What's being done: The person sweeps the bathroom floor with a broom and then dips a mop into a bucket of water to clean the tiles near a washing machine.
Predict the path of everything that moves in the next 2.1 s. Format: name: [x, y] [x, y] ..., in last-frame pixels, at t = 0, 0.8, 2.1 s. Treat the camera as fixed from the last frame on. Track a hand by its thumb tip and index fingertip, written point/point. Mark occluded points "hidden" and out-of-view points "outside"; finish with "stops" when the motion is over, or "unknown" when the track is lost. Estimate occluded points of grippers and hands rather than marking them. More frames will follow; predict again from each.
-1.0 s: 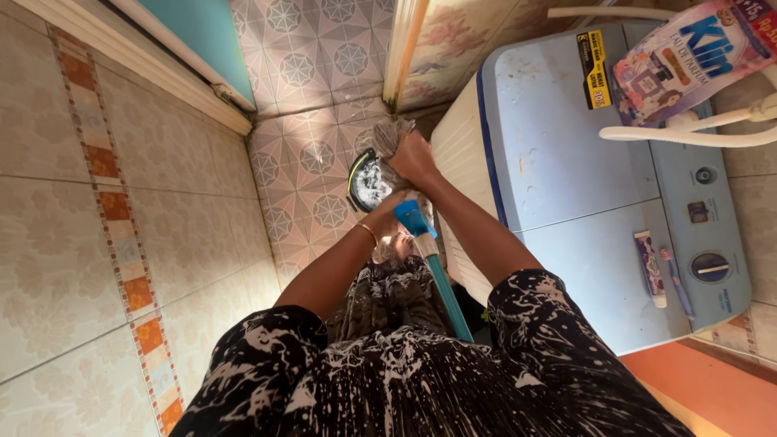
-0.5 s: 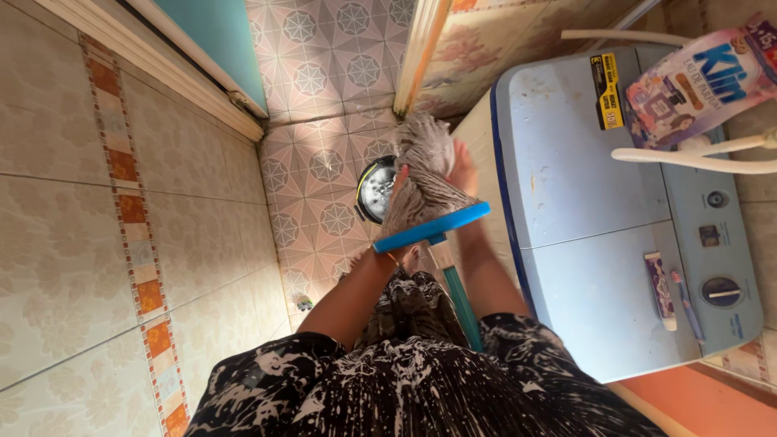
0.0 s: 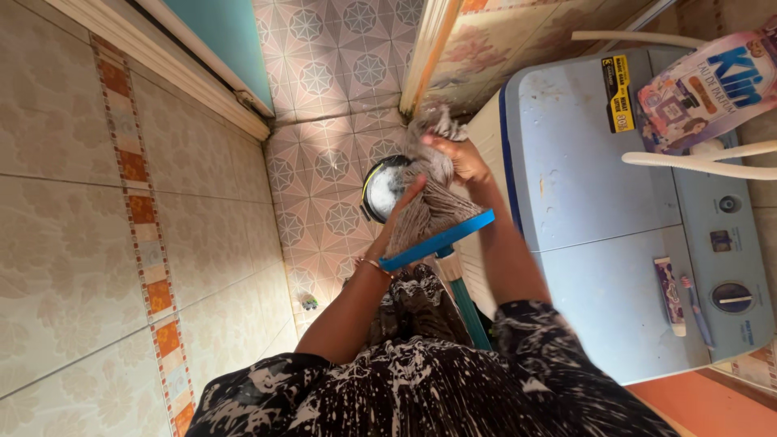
string mop with blue head and teal handle: [438, 240] [433, 250] [403, 193]
left hand: [420, 178]/[443, 187] [437, 205]/[442, 204] [363, 186]/[395, 192]
right hand: [427, 139]/[424, 134] [406, 166]/[408, 160] [407, 216]/[427, 183]

